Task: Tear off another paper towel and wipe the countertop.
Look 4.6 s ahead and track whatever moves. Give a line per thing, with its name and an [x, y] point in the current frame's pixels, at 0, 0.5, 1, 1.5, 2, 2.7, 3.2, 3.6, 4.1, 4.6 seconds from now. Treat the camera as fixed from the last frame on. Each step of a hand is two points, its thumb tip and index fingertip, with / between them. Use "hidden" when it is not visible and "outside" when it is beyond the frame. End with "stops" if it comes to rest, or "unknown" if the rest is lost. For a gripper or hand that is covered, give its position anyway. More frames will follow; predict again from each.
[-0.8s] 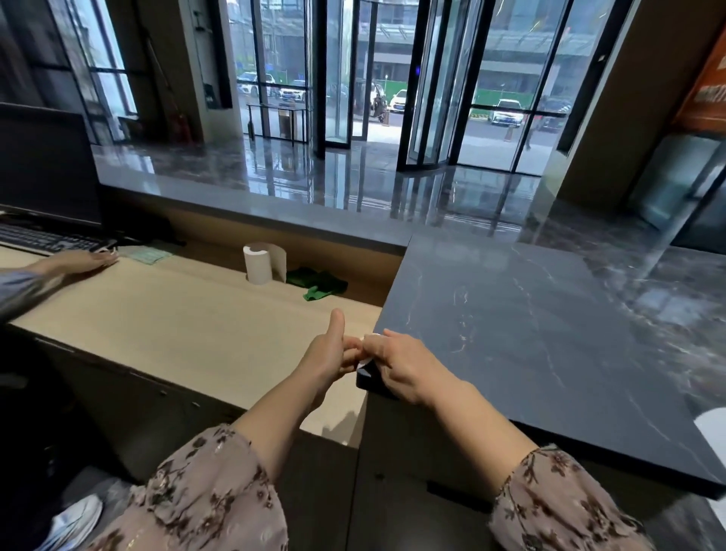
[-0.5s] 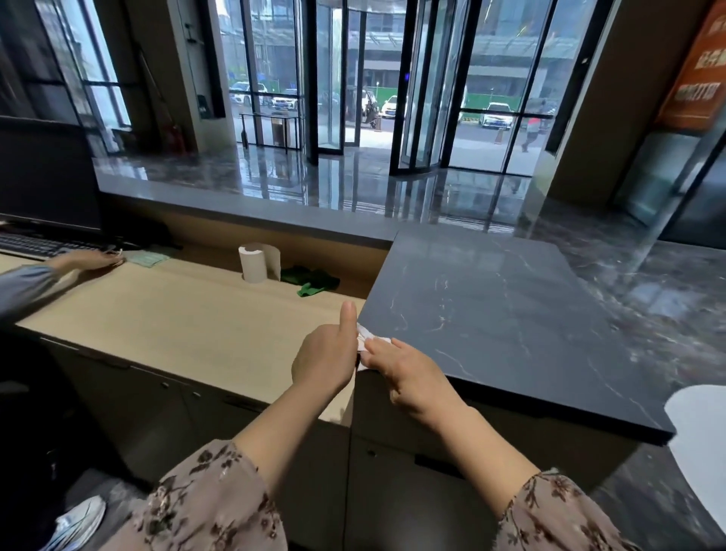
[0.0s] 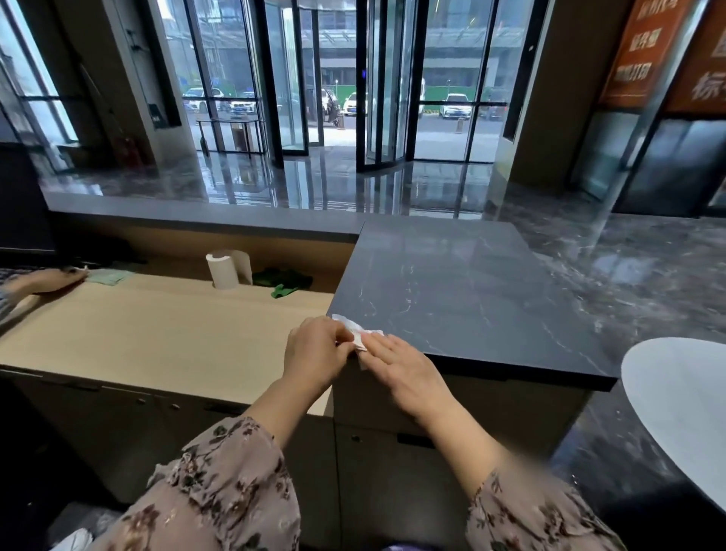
crumpled white paper towel: [355, 332] [437, 346] [540, 364] [542, 356] [466, 348] [582, 376] [505, 363] [425, 348] [358, 394] [407, 512]
left hand: [353, 338]/[353, 336] [438, 353]/[434, 348] [517, 353]/[522, 354] [512, 361]/[527, 350] [400, 330]/[418, 314] [391, 337]/[388, 321] [385, 335]/[384, 334] [357, 342]/[374, 335] [327, 407]/[351, 377] [354, 477]/[366, 455]
right hand: [393, 398]/[364, 366] [473, 412]/[449, 377] [571, 416]/[562, 395] [549, 367]/[535, 378] [489, 360]/[474, 363] [604, 377]/[616, 382] [511, 363]/[522, 363] [428, 351]/[440, 350] [362, 392]/[368, 391] [419, 520]/[419, 520]

